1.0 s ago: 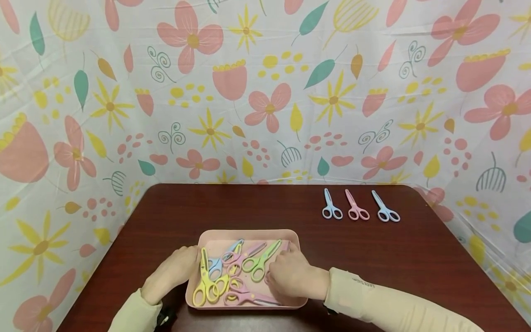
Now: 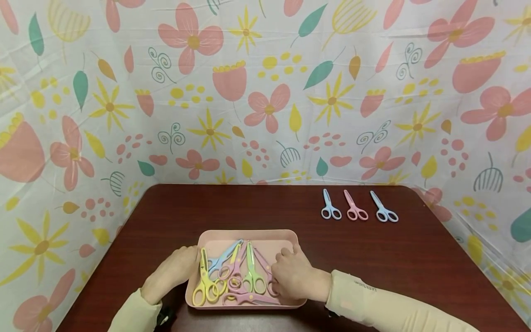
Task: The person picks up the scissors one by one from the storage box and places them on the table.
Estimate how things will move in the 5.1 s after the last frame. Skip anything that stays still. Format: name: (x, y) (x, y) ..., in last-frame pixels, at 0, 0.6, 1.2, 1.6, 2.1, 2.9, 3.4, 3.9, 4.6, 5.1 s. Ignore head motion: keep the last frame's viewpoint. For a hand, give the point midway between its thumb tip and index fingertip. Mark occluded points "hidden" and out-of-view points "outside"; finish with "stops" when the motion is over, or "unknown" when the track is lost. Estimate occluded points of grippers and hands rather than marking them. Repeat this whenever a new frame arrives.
pink scissors: (266, 268) (267, 268) (271, 250) (273, 224) (288, 201) (299, 198) (302, 201) stops
right hand: (287, 283) (288, 274) (297, 257) (297, 236) (308, 215) (313, 207) stops

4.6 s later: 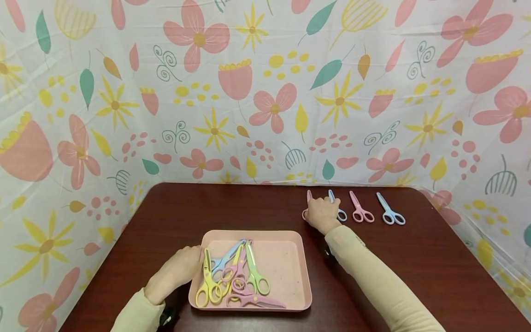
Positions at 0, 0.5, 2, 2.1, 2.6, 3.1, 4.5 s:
right hand: (319, 212) (319, 211) (285, 224) (278, 230) (258, 255) (262, 270) (277, 278)

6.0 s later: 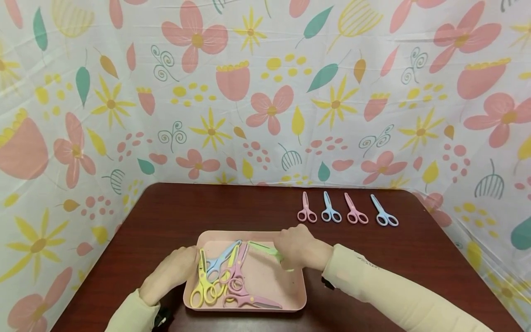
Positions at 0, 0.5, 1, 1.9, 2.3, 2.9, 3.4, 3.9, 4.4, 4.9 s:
green scissors: (271, 251) (278, 217) (282, 203) (281, 200) (279, 204) stops
right hand: (296, 257) (300, 227) (297, 214) (291, 207) (288, 208) (289, 207) (290, 204) (291, 202) (302, 215) (311, 235)

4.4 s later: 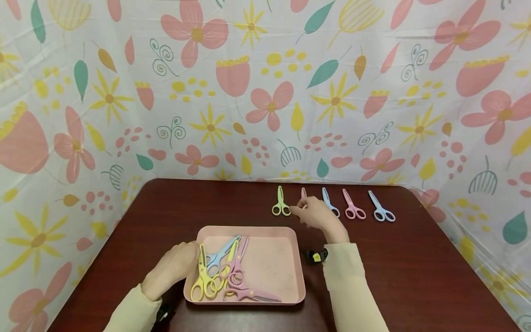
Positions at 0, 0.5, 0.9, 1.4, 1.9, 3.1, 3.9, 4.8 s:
left hand: (205, 255) (205, 254) (207, 253) (207, 252) (218, 239) (239, 276) (239, 276) (233, 269)
right hand: (302, 211) (310, 231) (303, 237) (302, 242) (301, 241) (303, 248) stops

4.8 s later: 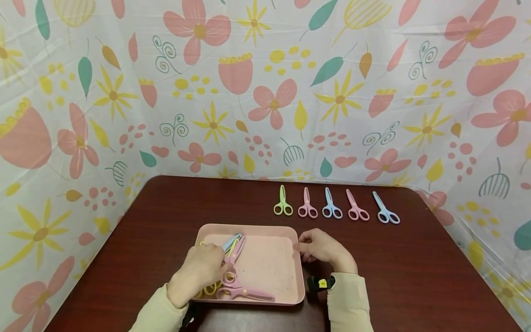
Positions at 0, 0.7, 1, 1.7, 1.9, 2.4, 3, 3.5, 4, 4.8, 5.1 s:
pink scissors: (231, 260) (229, 258) (229, 253) (227, 239) (229, 233) (240, 213) (250, 200) (255, 199) (260, 200) stops
left hand: (232, 268) (227, 268) (228, 266) (224, 256) (226, 250) (241, 227) (257, 210) (263, 202) (271, 202) stops

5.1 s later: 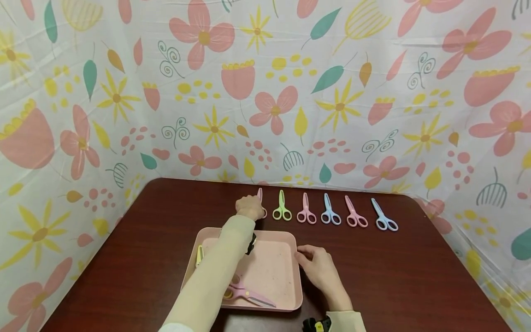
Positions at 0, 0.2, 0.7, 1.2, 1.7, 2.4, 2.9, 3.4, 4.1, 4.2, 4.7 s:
pink scissors with yellow pivot: (246, 293) (246, 293) (246, 293) (246, 293) (246, 293) (247, 294) (249, 295) (252, 293) (254, 287) (253, 285) (256, 264)
left hand: (268, 210) (268, 208) (270, 207) (264, 218) (254, 247) (240, 287) (239, 290) (241, 287) (249, 285) (248, 283) (251, 263)

